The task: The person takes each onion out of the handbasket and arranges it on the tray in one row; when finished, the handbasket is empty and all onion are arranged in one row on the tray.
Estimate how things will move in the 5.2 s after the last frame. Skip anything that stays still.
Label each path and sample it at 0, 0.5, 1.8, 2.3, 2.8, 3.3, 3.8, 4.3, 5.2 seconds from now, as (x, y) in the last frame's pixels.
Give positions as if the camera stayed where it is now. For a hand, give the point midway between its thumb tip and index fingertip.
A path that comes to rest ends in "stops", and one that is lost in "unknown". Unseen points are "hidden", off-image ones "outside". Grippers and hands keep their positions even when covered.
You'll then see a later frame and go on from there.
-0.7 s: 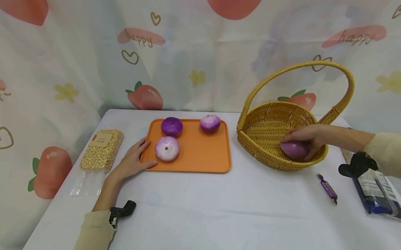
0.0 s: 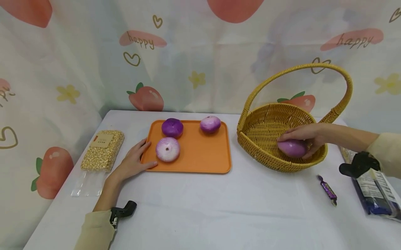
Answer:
purple onion: (293, 147) (288, 144) (282, 136) (281, 135) (281, 134) (276, 134) (257, 142) (222, 147) (211, 152)
right hand: (287, 137) (280, 138) (277, 131) (278, 132) (277, 130) (274, 130) (253, 137) (219, 142) (206, 149)

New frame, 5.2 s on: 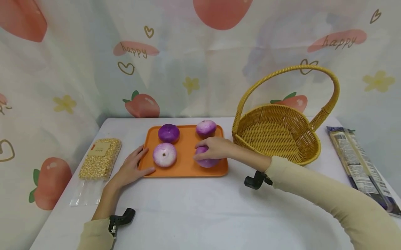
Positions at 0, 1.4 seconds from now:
right hand: (202, 153) (205, 145)

